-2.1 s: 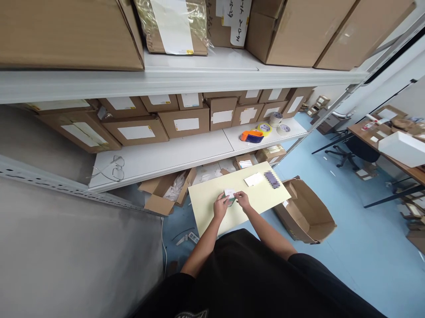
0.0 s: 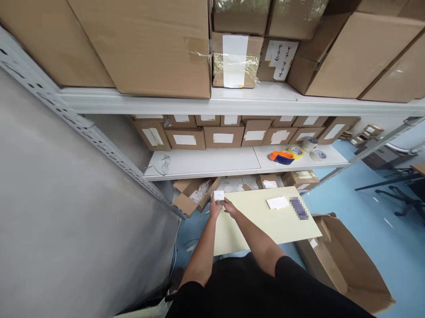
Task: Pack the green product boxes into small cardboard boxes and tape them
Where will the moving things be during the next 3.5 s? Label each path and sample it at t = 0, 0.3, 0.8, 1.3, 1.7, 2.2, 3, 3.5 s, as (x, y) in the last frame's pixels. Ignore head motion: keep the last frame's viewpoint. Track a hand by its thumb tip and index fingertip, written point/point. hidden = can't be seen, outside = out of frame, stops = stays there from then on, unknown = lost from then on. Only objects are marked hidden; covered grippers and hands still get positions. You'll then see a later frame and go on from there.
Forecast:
orange and blue tape dispenser: (282, 157) (282, 157) (279, 155) (277, 156) (286, 177) (294, 219) (294, 225) (294, 225)
left hand: (218, 199)/(218, 194) (217, 200)/(214, 194) (239, 209)/(240, 201) (245, 228)/(245, 219) (264, 216)/(261, 204) (278, 227)/(274, 217) (258, 298)/(244, 283) outside
right hand: (220, 203)/(219, 198) (229, 204)/(230, 196) (282, 164)/(282, 154) (283, 163)/(280, 157) (291, 187)/(289, 181) (301, 226)/(297, 219) (290, 239)/(285, 230) outside

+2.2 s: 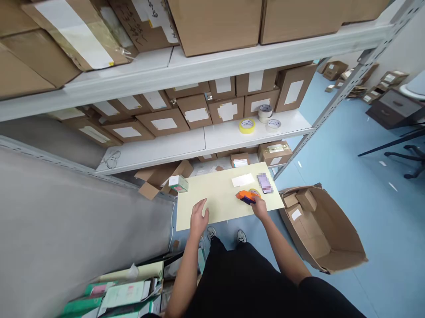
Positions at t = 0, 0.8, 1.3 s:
left hand: (207, 208)/(207, 199) (172, 268)/(172, 256) outside
right hand: (252, 203)/(250, 197) (226, 218)/(226, 209) outside

